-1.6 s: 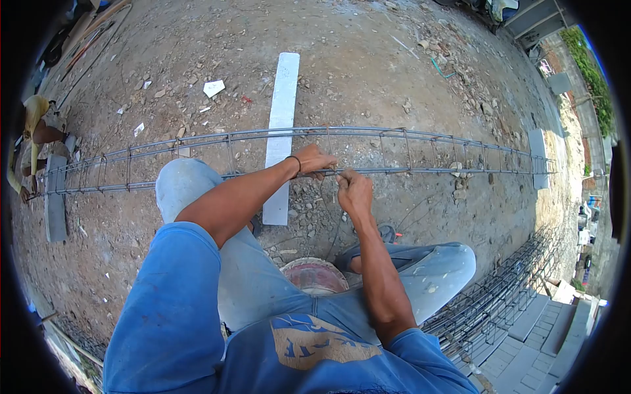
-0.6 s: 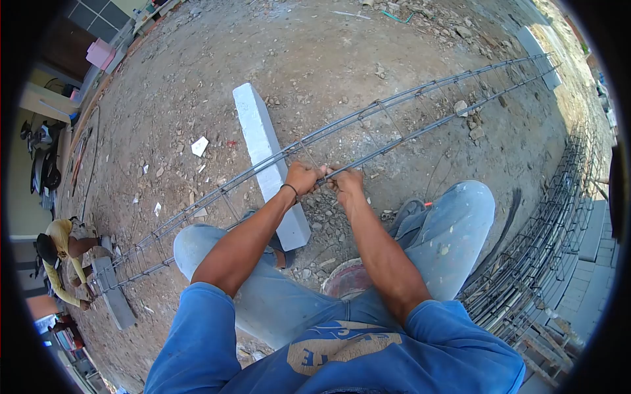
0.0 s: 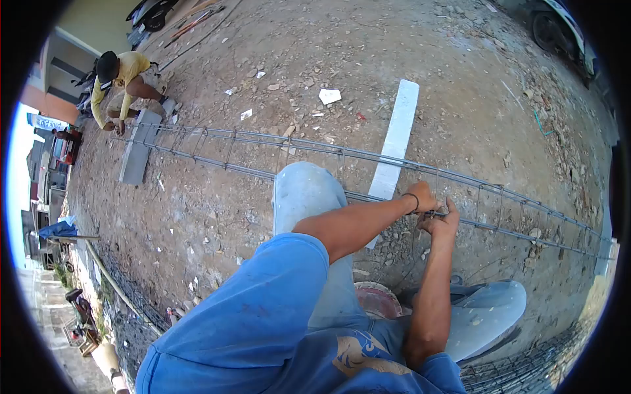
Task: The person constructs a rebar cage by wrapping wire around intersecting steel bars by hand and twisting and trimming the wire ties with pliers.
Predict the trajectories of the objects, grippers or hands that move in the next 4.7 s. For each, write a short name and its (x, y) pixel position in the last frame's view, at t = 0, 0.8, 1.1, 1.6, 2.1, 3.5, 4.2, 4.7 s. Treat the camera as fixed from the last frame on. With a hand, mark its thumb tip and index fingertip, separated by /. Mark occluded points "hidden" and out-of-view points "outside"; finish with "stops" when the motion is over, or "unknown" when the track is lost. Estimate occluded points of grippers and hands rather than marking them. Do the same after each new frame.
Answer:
length of thin tie wire: (424, 218) (435, 217) (428, 220) (430, 219) (428, 222) (428, 228) (425, 219) (429, 248)
right hand: (445, 198)/(435, 200) (437, 210)/(428, 217) (436, 211)/(426, 216) (436, 213)/(433, 213) (438, 216)/(438, 218) (433, 237)/(433, 239) (431, 224)/(424, 223) (451, 278)/(453, 273)

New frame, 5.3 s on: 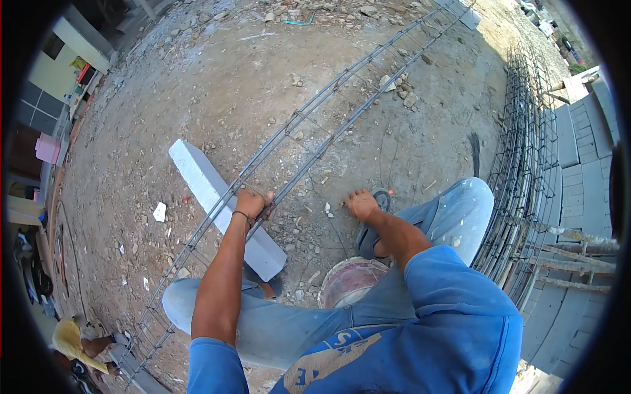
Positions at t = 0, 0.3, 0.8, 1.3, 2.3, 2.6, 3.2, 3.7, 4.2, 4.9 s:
pliers with red and yellow handles: (383, 194) (365, 163) (360, 166) (330, 198) (304, 212) (303, 210) (305, 209) (306, 211) (314, 219) (313, 184)
length of thin tie wire: (320, 199) (320, 199) (320, 199) (320, 199) (321, 192) (322, 188) (320, 187) (319, 188) (322, 181) (327, 174)
left hand: (274, 192)/(267, 205) (271, 192)/(266, 203) (282, 188)/(264, 175) (331, 234)/(339, 214) (297, 237)/(280, 222) (303, 230)/(278, 221) (298, 230)/(281, 222) (294, 217)/(277, 223) (300, 204)/(308, 209) (299, 182)/(311, 185)
right hand: (352, 209)/(353, 207) (363, 164)/(364, 162) (364, 138)/(370, 147) (310, 225)/(308, 237) (314, 224)/(317, 224) (310, 222)/(317, 224) (304, 221)/(319, 222) (299, 219)/(310, 227) (301, 237)/(307, 237) (313, 190)/(315, 175)

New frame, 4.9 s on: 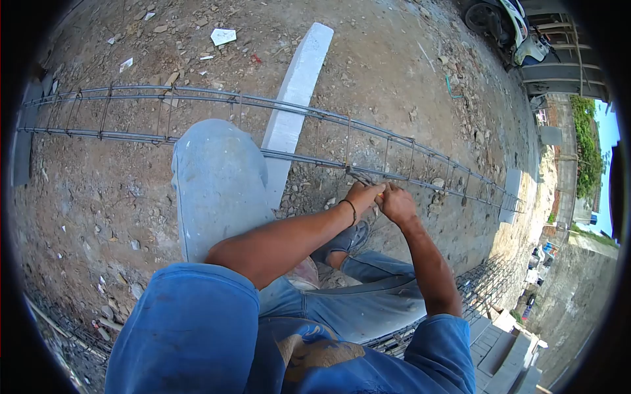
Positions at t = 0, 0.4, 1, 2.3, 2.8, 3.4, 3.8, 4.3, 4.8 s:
pliers with red and yellow handles: (375, 191) (362, 208) (369, 204) (360, 210) (355, 212) (357, 214) (365, 207) (360, 208) (347, 228)
length of thin tie wire: (359, 184) (351, 187) (352, 183) (350, 192) (348, 193) (372, 210) (381, 208) (381, 212) (364, 227)
left hand: (382, 184)/(381, 194) (369, 177)/(357, 183) (365, 176)/(366, 180) (366, 187)/(359, 197) (363, 189)/(349, 198) (362, 187)/(359, 201) (371, 192)/(365, 200) (362, 179)/(364, 192) (365, 202)/(362, 211)
right hand: (375, 195)/(385, 189) (366, 204)/(358, 223) (370, 213)/(382, 210) (360, 227)/(356, 231) (351, 227)/(346, 229) (350, 224)/(349, 226) (353, 228)/(361, 228) (353, 231)/(356, 228) (357, 227)/(349, 249)

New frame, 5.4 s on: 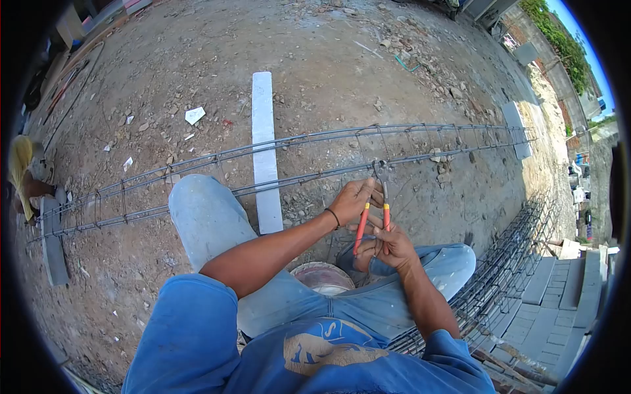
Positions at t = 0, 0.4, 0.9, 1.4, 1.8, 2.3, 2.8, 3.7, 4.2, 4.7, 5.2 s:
pliers with red and yellow handles: (376, 203) (348, 207) (343, 205) (319, 244) (336, 207) (373, 143) (367, 122) stops
length of thin tie wire: (368, 200) (333, 193) (327, 186) (319, 151) (228, 118) (286, 137) (305, 134) (343, 142) (310, 104) (294, 137) (315, 123)
left hand: (373, 177)/(382, 195) (334, 179)/(346, 193) (333, 181)/(330, 181) (324, 134)/(326, 142) (227, 82)/(236, 81) (283, 120)/(293, 129) (313, 119)/(323, 127) (275, 91)/(297, 119) (263, 104)/(278, 105) (274, 159)/(277, 158) (294, 140)/(297, 140)
right hand: (379, 226)/(362, 214) (355, 239)/(343, 210) (348, 229)/(339, 207) (332, 269)/(322, 264) (340, 221)/(331, 217) (375, 159)/(381, 142) (298, 181)/(289, 178) (416, 162)/(414, 158) (373, 93)/(369, 87) (310, 121)/(311, 121) (337, 119)/(340, 122)

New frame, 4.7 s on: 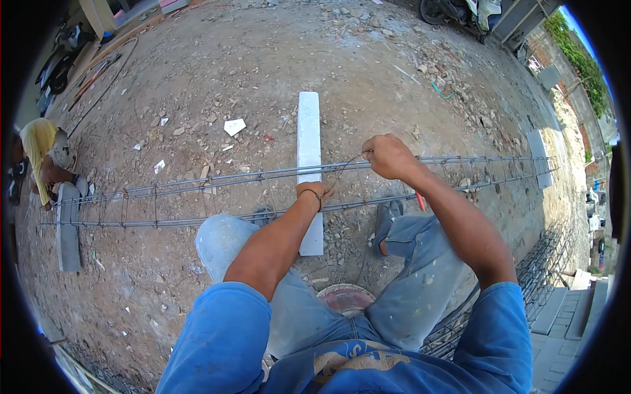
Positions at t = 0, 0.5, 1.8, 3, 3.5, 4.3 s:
length of thin tie wire: (345, 165) (365, 153) (349, 162) (358, 161) (362, 163) (359, 169)
left hand: (319, 183)/(321, 181) (341, 167)/(344, 167) (355, 171)/(347, 164) (359, 170)/(358, 164) stops
right hand: (369, 155)/(368, 155) (390, 154)/(391, 156) (341, 151)/(343, 147) (359, 149)/(361, 155) (366, 155)/(368, 161) (356, 167)/(358, 171)

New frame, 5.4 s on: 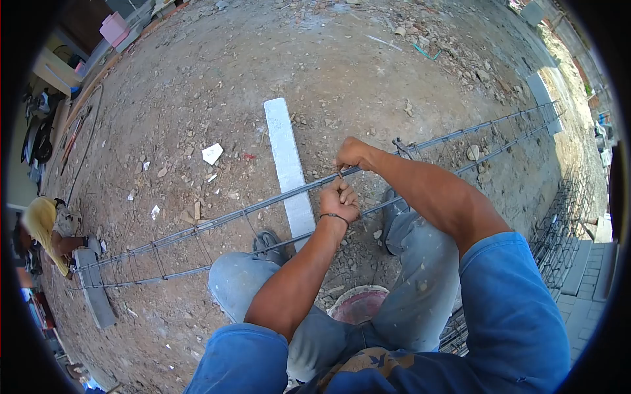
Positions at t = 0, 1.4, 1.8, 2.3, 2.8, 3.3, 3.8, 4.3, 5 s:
pliers with red and yellow handles: (403, 150) (403, 150) (403, 150) (403, 150) (403, 150) (420, 157) (372, 128) (358, 125) (350, 132)
length of thin tie wire: (340, 171) (325, 145) (292, 132) (360, 153) (356, 156) (288, 138) (291, 125) (275, 124) (273, 123)
left hand: (340, 176)/(339, 180) (329, 124)/(327, 125) (244, 124)/(246, 115) (356, 208)/(358, 193) (340, 162)/(347, 150) (229, 137)/(239, 132) (261, 121)/(272, 116) (254, 126)/(261, 119) (254, 128)/(259, 122)
right hand: (333, 164)/(338, 165) (333, 170)/(333, 170) (341, 158)/(340, 155) (375, 155)/(366, 159) (409, 136)/(412, 132) (413, 169)/(421, 164) (376, 132)/(364, 124) (353, 126)/(331, 125) (332, 136)/(326, 127)

